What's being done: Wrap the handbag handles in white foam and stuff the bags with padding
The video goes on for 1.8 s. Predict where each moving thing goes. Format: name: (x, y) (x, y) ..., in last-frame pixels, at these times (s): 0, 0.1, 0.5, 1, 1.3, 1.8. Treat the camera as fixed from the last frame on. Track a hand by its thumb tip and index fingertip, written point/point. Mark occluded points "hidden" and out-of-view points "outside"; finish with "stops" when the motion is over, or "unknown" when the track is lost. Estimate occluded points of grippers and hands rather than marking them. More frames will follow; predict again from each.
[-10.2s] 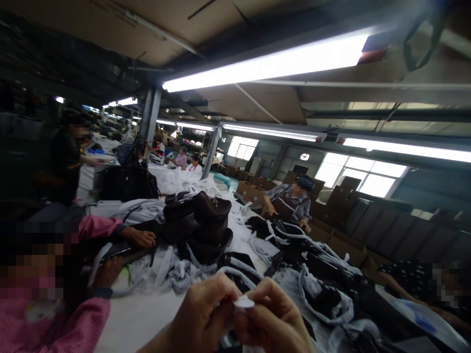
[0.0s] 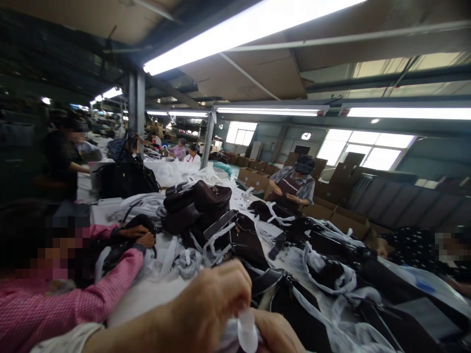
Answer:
black handbag with white-wrapped handles: hidden (213, 348) outside (251, 348) outside hidden
white serrated plastic tie: (247, 330) (240, 301) (255, 287) (311, 160) outside hidden
left hand: (243, 288)/(237, 307) (245, 271)/(242, 290) (266, 300)/(265, 292) (311, 195)/(321, 216) outside unknown

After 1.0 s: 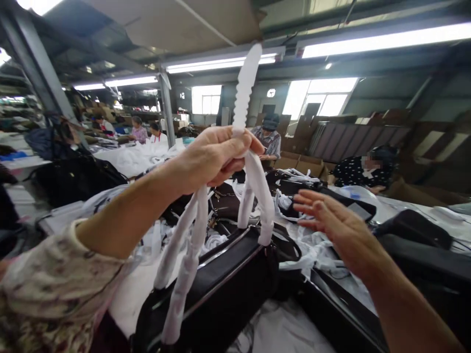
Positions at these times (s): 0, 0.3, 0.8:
black handbag with white-wrapped handles: (210, 289) (258, 280) hidden
white serrated plastic tie: (244, 93) (395, 119) hidden
left hand: (253, 137)/(264, 155) (456, 156)/(446, 143) unknown
right hand: (315, 200)/(300, 195) (331, 317)/(309, 291) unknown

